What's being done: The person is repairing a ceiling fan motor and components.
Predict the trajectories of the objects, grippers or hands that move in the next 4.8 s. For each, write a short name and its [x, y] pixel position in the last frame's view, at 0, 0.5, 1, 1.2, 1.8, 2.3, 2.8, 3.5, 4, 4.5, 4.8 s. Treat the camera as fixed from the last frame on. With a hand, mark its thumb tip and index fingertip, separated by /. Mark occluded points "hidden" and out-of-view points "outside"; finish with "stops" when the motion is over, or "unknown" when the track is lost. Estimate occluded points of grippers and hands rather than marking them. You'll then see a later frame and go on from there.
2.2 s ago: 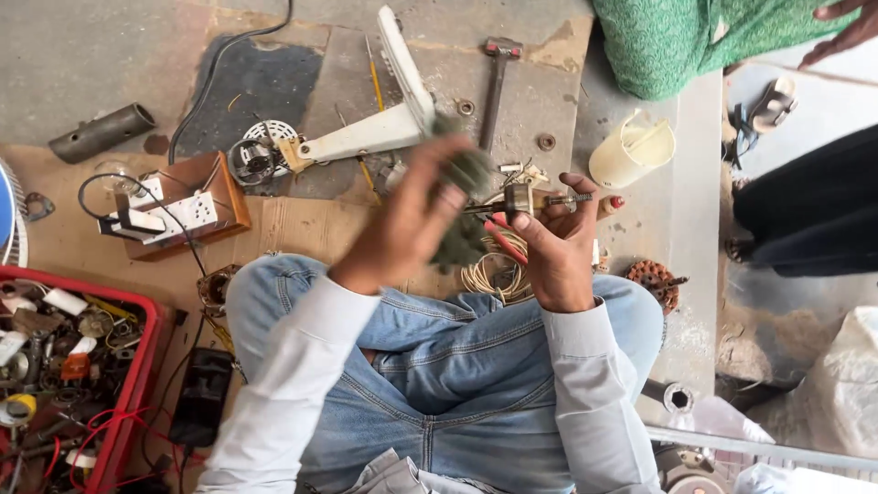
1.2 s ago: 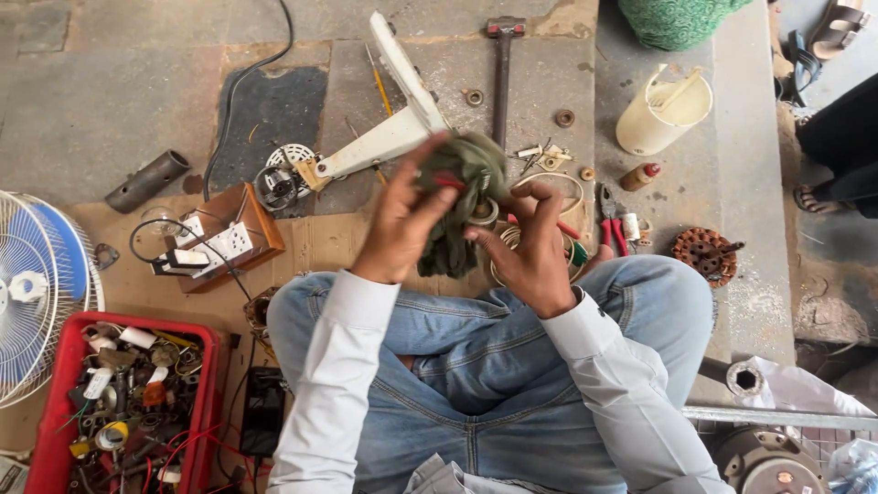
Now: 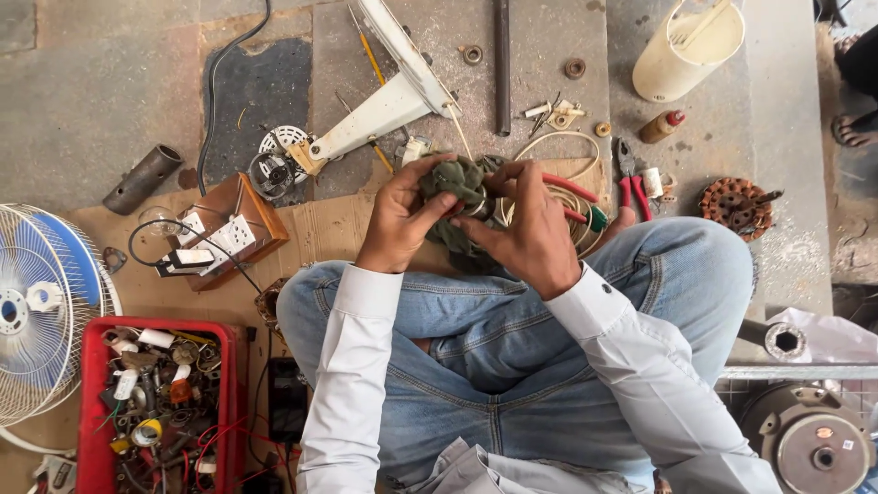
dark green cloth rag: [461, 206] [453, 198] [455, 205] [444, 202] [441, 201] [470, 216] [445, 206] [446, 196] [455, 198] [454, 202] [467, 194]
metal motor rotor with shaft: [483, 203] [481, 198] [482, 198] [484, 193] [497, 179] [491, 193] [412, 177] [438, 195] [446, 199] [447, 201] [453, 202]
left hand: [451, 195]/[447, 152] [428, 191]/[430, 158] [452, 191]/[437, 167] [400, 187]/[406, 161] [390, 199]/[402, 161] [479, 207]/[468, 181] [385, 196]/[397, 167] [424, 206]/[422, 187] [429, 207]/[431, 190] [428, 206]/[433, 188] [430, 208]/[439, 192]
right hand: [461, 221]/[504, 173] [460, 219]/[513, 174] [464, 222]/[509, 177] [463, 218]/[515, 173] [510, 181]/[532, 158] [501, 186]/[514, 175] [491, 198]/[483, 200] [441, 220]/[457, 179] [460, 199]/[463, 196] [456, 202]/[462, 196] [471, 187]/[477, 189]

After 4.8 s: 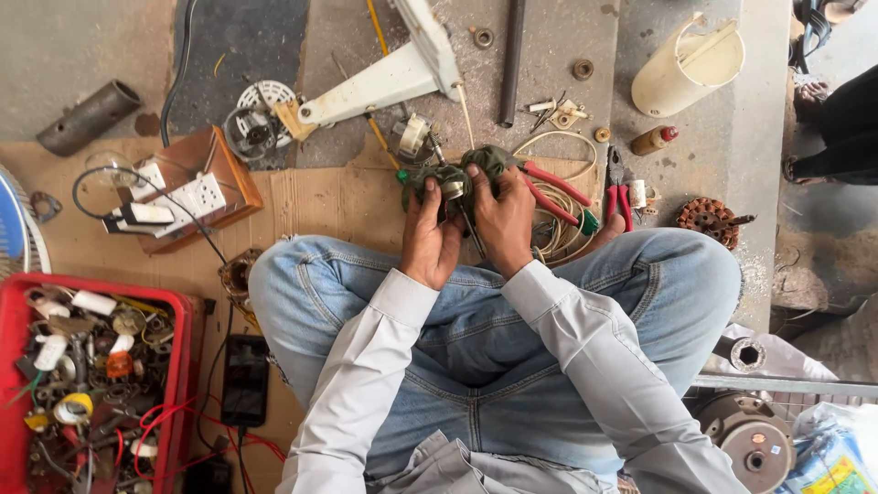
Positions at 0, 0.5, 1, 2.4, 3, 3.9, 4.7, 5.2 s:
metal motor rotor with shaft: [451, 182] [436, 175] [464, 175] [460, 167] [465, 175] [474, 171] [457, 180] [456, 171]
left hand: [428, 186]/[436, 171] [405, 181]/[421, 169] [442, 189]/[445, 174] [457, 180]/[444, 187] [457, 183]/[446, 198] [419, 178]/[429, 178] [455, 181]/[445, 172] [456, 183]/[452, 174]
right hand: [474, 169]/[477, 171] [501, 163]/[482, 155] [496, 163]/[478, 153] [486, 169]/[475, 158] [484, 174]/[480, 162] [505, 160]/[474, 157] [498, 175]/[480, 175] [474, 184]/[487, 188]

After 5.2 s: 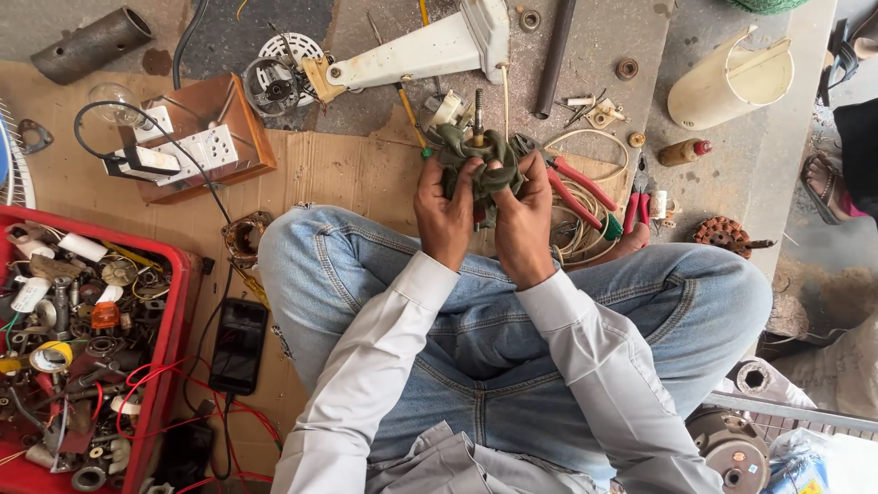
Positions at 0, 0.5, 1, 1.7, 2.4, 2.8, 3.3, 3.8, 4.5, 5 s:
dark green cloth rag: [475, 162] [482, 168] [464, 171] [476, 168] [479, 171] [456, 171] [473, 170] [471, 166] [477, 169] [465, 179]
left hand: [476, 163]/[471, 154] [460, 157]/[465, 156] [463, 158]/[454, 147] [463, 153]/[462, 148] [460, 155]/[463, 154] [440, 170]/[450, 162] [447, 153]/[466, 140] [468, 165]/[465, 137] [444, 167]/[461, 159] [446, 169]/[458, 161]
right hand: [494, 168]/[506, 174] [503, 169]/[507, 159] [492, 182]/[517, 133] [512, 167]/[522, 157] [502, 172]/[511, 189] [523, 161]/[512, 150] [509, 164]/[506, 164] [487, 171]/[492, 144] [493, 165]/[494, 142] [485, 168]/[475, 157]

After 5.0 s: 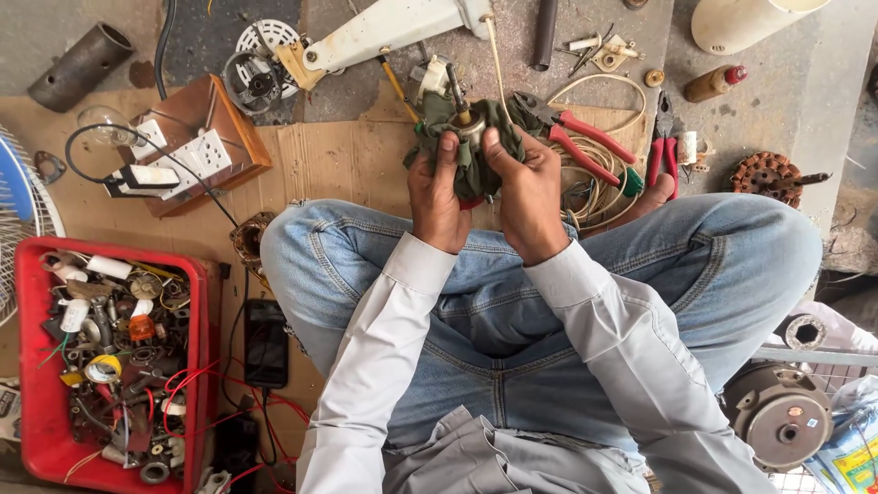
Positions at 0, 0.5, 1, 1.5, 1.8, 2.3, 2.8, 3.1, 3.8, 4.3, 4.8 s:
dark green cloth rag: [466, 148] [490, 141] [458, 139] [446, 115] [459, 136] [462, 140] [466, 141] [471, 150] [466, 147] [484, 159] [462, 163]
metal motor rotor with shaft: [466, 126] [457, 127] [447, 125] [462, 129] [470, 132] [458, 134] [460, 135] [456, 143] [460, 151] [433, 141] [446, 147]
left hand: [444, 140]/[460, 127] [423, 136]/[451, 117] [434, 136]/[458, 121] [451, 150]/[459, 134] [450, 150]/[463, 123] [429, 152]/[455, 129] [441, 153]/[461, 131] [423, 147]/[450, 122] [421, 148]/[454, 126] [406, 135]/[437, 119] [415, 143]/[456, 129]
right hand: [485, 134]/[474, 121] [536, 106]/[521, 101] [471, 148]/[486, 107] [470, 141]/[464, 134] [495, 134]/[477, 129] [459, 158]/[468, 124] [489, 139]/[475, 138] [494, 134]/[475, 129] [489, 127]/[473, 126] [519, 124]/[491, 127] [444, 161]/[471, 134]

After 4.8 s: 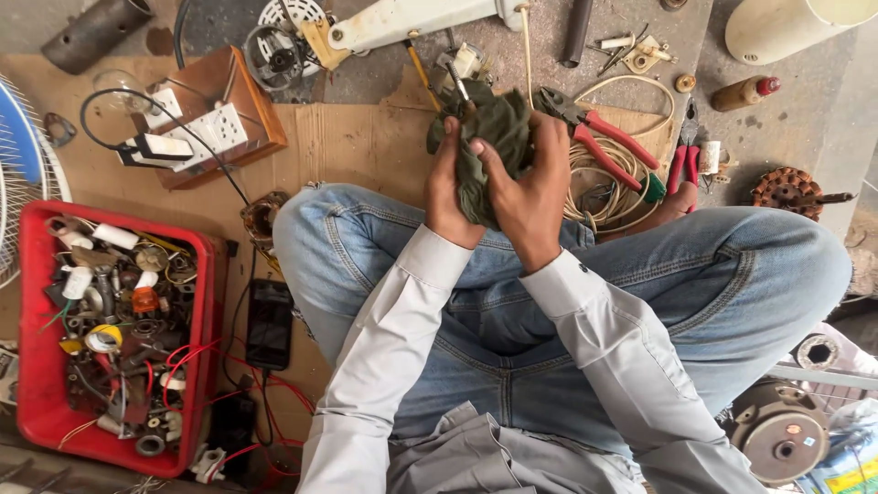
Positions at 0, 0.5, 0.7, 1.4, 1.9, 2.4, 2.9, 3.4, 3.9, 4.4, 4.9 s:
dark green cloth rag: [491, 148] [486, 143] [493, 143] [492, 132] [504, 133] [481, 140] [498, 134] [486, 136] [504, 134] [520, 128] [486, 121]
metal motor rotor with shaft: [476, 130] [474, 130] [479, 133] [471, 128] [471, 147] [462, 132] [482, 139] [467, 144] [477, 152] [469, 141] [461, 131]
left hand: [444, 124]/[487, 111] [448, 130]/[481, 115] [458, 135]/[476, 112] [452, 133]/[473, 110] [451, 138]/[476, 118] [436, 131]/[473, 109] [475, 152]/[473, 118] [451, 141]/[479, 122] [461, 156]/[476, 130] [447, 125]/[477, 105] [443, 126]/[480, 104]
right hand: [474, 145]/[503, 117] [495, 137]/[489, 124] [504, 136]/[493, 120] [502, 132]/[499, 112] [528, 112]/[514, 102] [474, 146]/[482, 121] [522, 118]/[506, 109] [497, 143]/[494, 121] [520, 116]/[505, 115] [553, 107]/[516, 104] [476, 145]/[505, 108]

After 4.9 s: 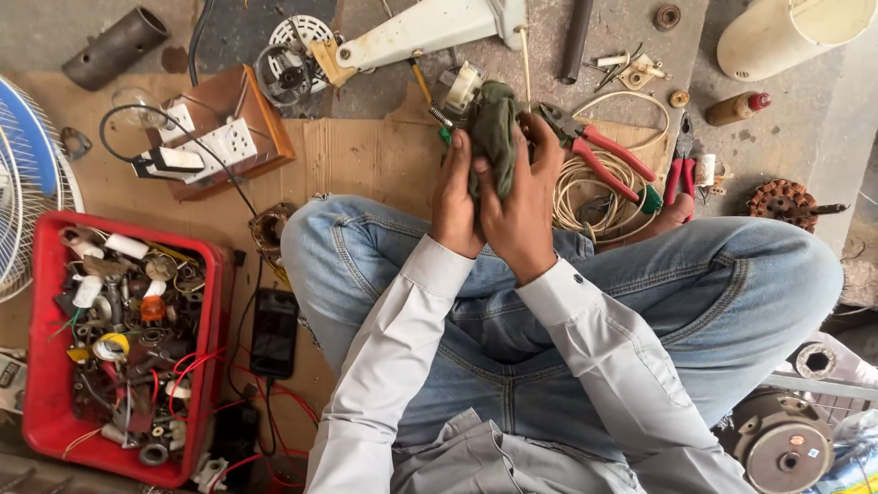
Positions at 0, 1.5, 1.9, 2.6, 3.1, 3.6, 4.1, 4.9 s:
dark green cloth rag: [494, 134] [522, 136] [530, 139] [495, 148] [517, 133] [518, 135] [515, 126] [486, 139]
metal motor rotor with shaft: [469, 144] [491, 159] [476, 154] [473, 150] [485, 154] [481, 152] [483, 156] [457, 150]
left hand: [453, 139]/[488, 118] [481, 154]/[494, 135] [454, 140]/[485, 125] [446, 141]/[486, 124] [461, 149]/[485, 131] [463, 145]/[486, 123] [463, 150]/[482, 133] [425, 132]/[467, 122]
right hand: [484, 157]/[512, 122] [527, 126]/[531, 110] [571, 112]/[543, 108] [471, 165]/[500, 131] [508, 135]/[511, 118] [525, 134]/[518, 117] [518, 119]/[517, 111] [468, 166]/[488, 129]

